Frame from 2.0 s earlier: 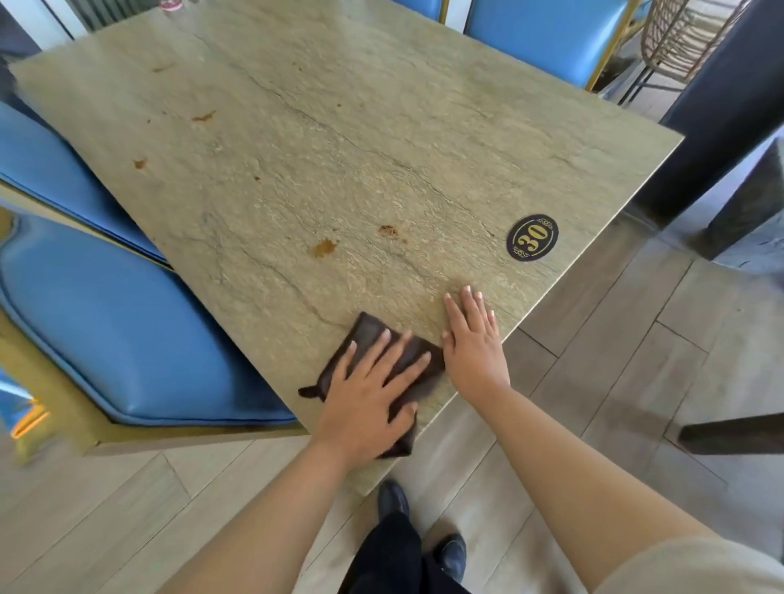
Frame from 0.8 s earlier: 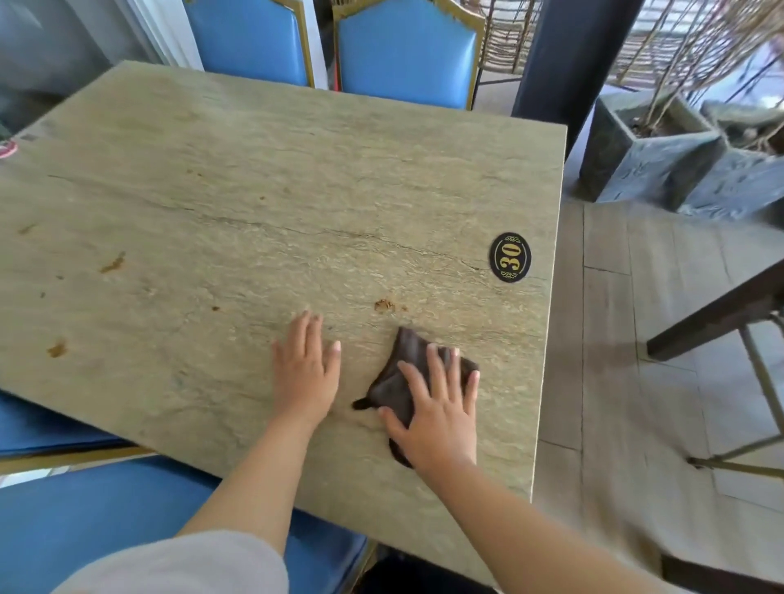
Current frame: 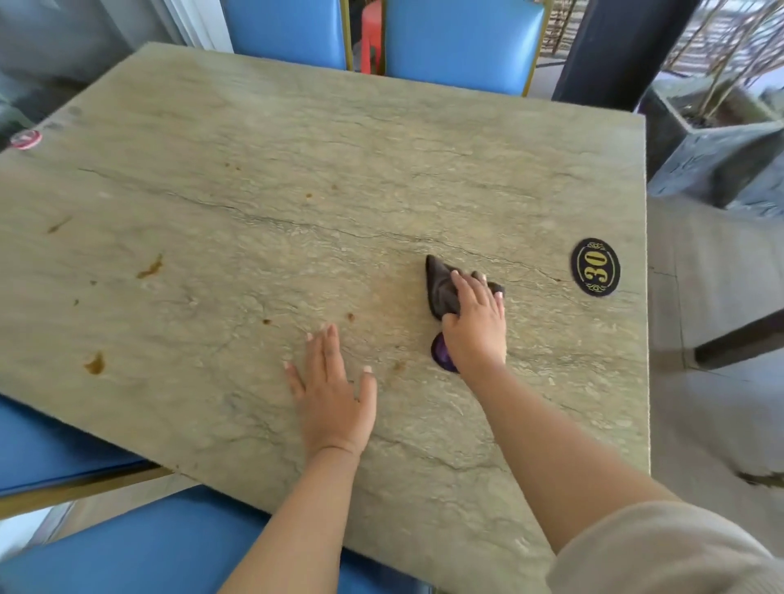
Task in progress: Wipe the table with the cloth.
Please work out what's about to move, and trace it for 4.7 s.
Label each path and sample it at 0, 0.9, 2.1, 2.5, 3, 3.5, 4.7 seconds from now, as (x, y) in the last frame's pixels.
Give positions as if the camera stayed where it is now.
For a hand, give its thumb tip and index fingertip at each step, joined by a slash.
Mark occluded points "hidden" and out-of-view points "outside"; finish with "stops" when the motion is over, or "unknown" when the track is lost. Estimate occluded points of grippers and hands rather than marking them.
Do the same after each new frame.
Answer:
dark brown cleaning cloth: (461, 306) (335, 468) (555, 469) (572, 505) (501, 393) (248, 304) (300, 242)
left hand: (362, 366)/(327, 323) (339, 361)/(310, 331) (473, 430)/(481, 383) (470, 426)/(482, 384) (311, 354)/(321, 328) (198, 293)/(212, 274) (215, 259)/(236, 238)
right hand: (456, 310)/(462, 267) (324, 499)/(324, 433) (530, 468)/(546, 423) (525, 495)/(570, 466) (468, 387)/(513, 362) (245, 295)/(257, 265) (280, 232)/(309, 212)

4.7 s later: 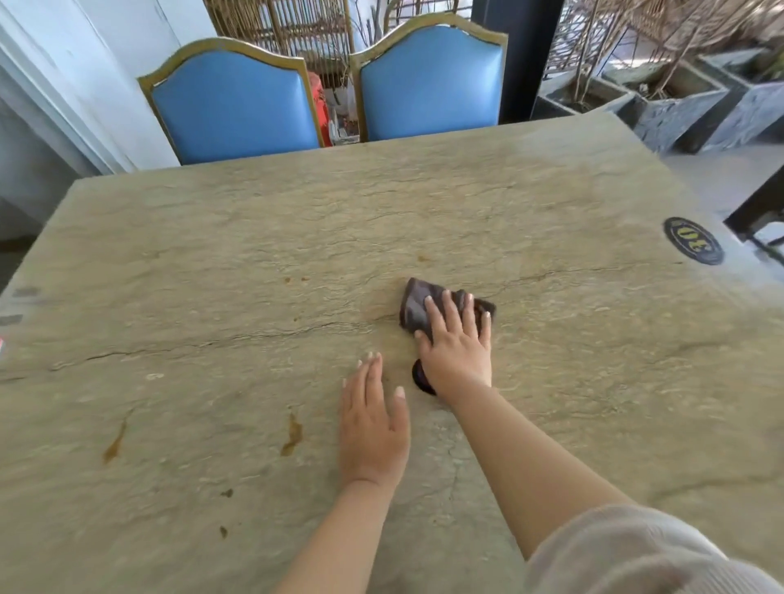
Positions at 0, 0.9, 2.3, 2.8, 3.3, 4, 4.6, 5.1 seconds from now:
dark brown cleaning cloth: (443, 327) (381, 299) (317, 310) (266, 340) (181, 359) (135, 366) (60, 395) (72, 466)
left hand: (396, 387)/(378, 354) (357, 336)/(338, 319) (353, 314)/(338, 281) (300, 339)/(284, 308) (218, 346)/(191, 325) (161, 364)/(159, 331) (81, 399)/(91, 364) (82, 488)/(107, 439)
right hand: (420, 326)/(433, 293) (375, 301)/(361, 278) (388, 299)/(377, 279) (343, 299)/(339, 281) (314, 332)/(306, 307) (223, 371)/(236, 339) (194, 376)/(209, 343) (182, 399)/(187, 365)

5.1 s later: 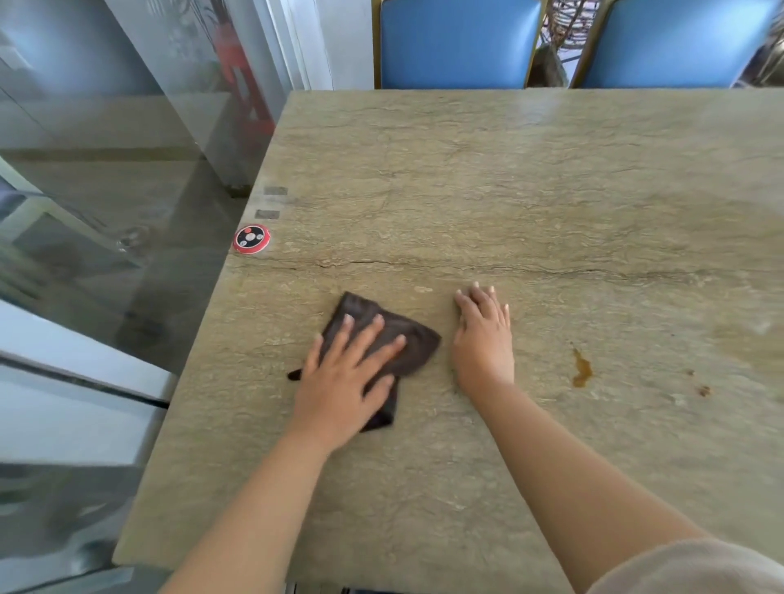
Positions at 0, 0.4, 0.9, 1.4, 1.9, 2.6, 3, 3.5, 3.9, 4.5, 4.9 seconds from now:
dark brown cleaning cloth: (371, 355) (365, 354) (362, 378) (282, 419) (222, 477) (354, 475) (397, 524) (481, 466) (557, 335) (551, 495) (574, 500)
left hand: (386, 377)/(395, 338) (397, 369)/(392, 329) (262, 424)/(244, 387) (244, 430)/(211, 386) (173, 485)/(151, 441) (295, 448)/(285, 405) (334, 440)/(314, 393) (453, 382)/(433, 348) (453, 381)/(437, 345) (463, 385)/(443, 352) (529, 385)/(513, 350)
right hand: (468, 315)/(463, 284) (454, 351)/(448, 313) (312, 404)/(336, 344) (284, 450)/(254, 424) (206, 526)/(181, 484) (365, 508)/(325, 478) (405, 578)/(367, 535) (479, 509)/(449, 459) (543, 348)/(536, 308) (567, 540)/(533, 487) (575, 553)/(546, 494)

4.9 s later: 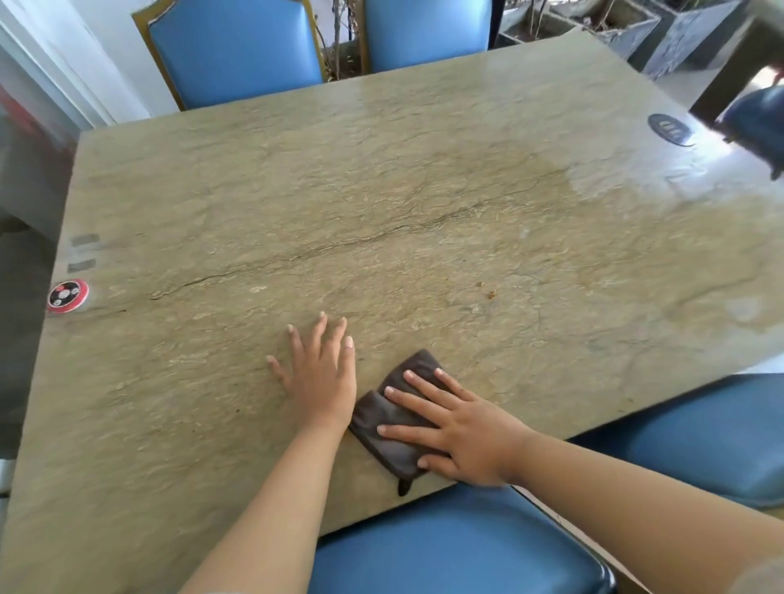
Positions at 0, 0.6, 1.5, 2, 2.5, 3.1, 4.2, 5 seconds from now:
dark brown cleaning cloth: (407, 414) (430, 308) (503, 280) (509, 393) (462, 311) (536, 380) (582, 319) (678, 357)
left hand: (344, 339)/(342, 316) (363, 340)/(359, 311) (405, 324)/(381, 291) (395, 325)/(382, 295) (427, 333)/(413, 295) (437, 333)/(423, 300) (492, 342)/(474, 298) (492, 342)/(474, 299)
right hand: (416, 453)/(384, 419) (410, 331)/(407, 292) (471, 291)/(487, 258) (511, 422)/(487, 382) (452, 328)/(444, 293) (542, 400)/(516, 351) (555, 315)/(569, 284) (656, 348)/(690, 332)

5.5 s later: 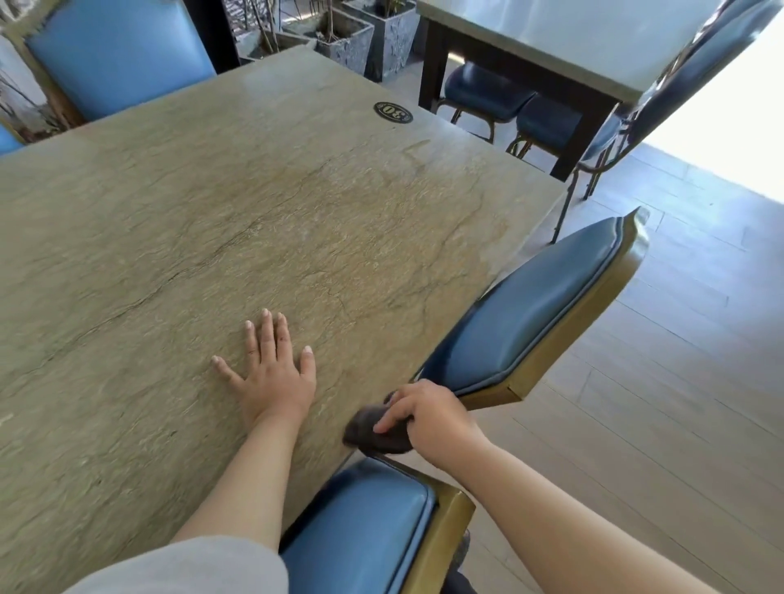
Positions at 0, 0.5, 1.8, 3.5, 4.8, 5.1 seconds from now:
dark brown cleaning cloth: (380, 430) (354, 327) (202, 447) (340, 378) (332, 356) (351, 402)
left hand: (301, 345)/(273, 314) (280, 377)/(269, 343) (248, 447)/(223, 420) (361, 393)/(368, 352) (380, 367)/(362, 322) (378, 441)/(390, 386)
right hand: (404, 414)/(376, 412) (375, 297)/(366, 278) (320, 355)/(303, 324) (432, 348)/(437, 320) (398, 346)/(415, 302) (401, 351)/(412, 303)

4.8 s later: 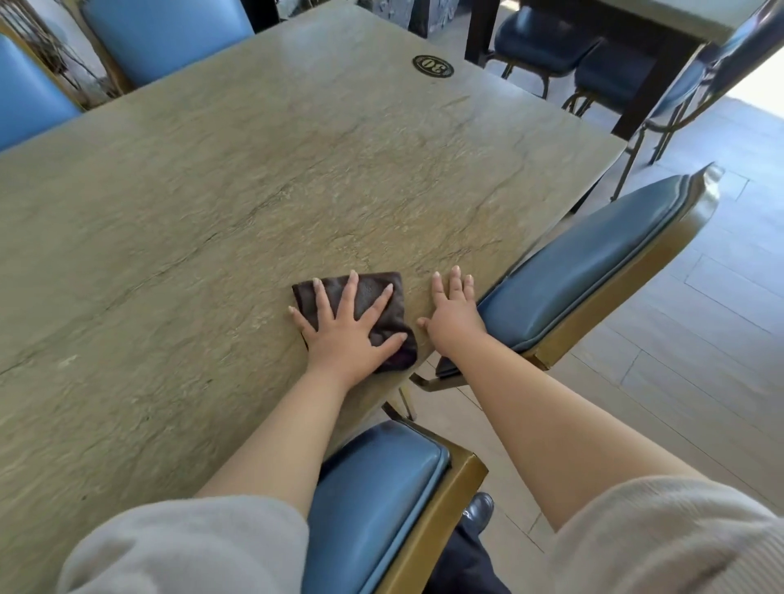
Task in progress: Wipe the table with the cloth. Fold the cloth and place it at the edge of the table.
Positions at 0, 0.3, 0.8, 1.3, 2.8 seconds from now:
dark brown cleaning cloth: (355, 318) (373, 363) (336, 370) (496, 248) (583, 125)
left hand: (403, 332)/(387, 286) (398, 403)/(412, 351) (346, 366)/(355, 355) (480, 194)/(515, 216) (575, 136)/(561, 130)
right hand: (422, 312)/(443, 267) (426, 317)/(440, 269) (419, 327)/(406, 317) (549, 195)/(533, 200) (604, 119)/(576, 97)

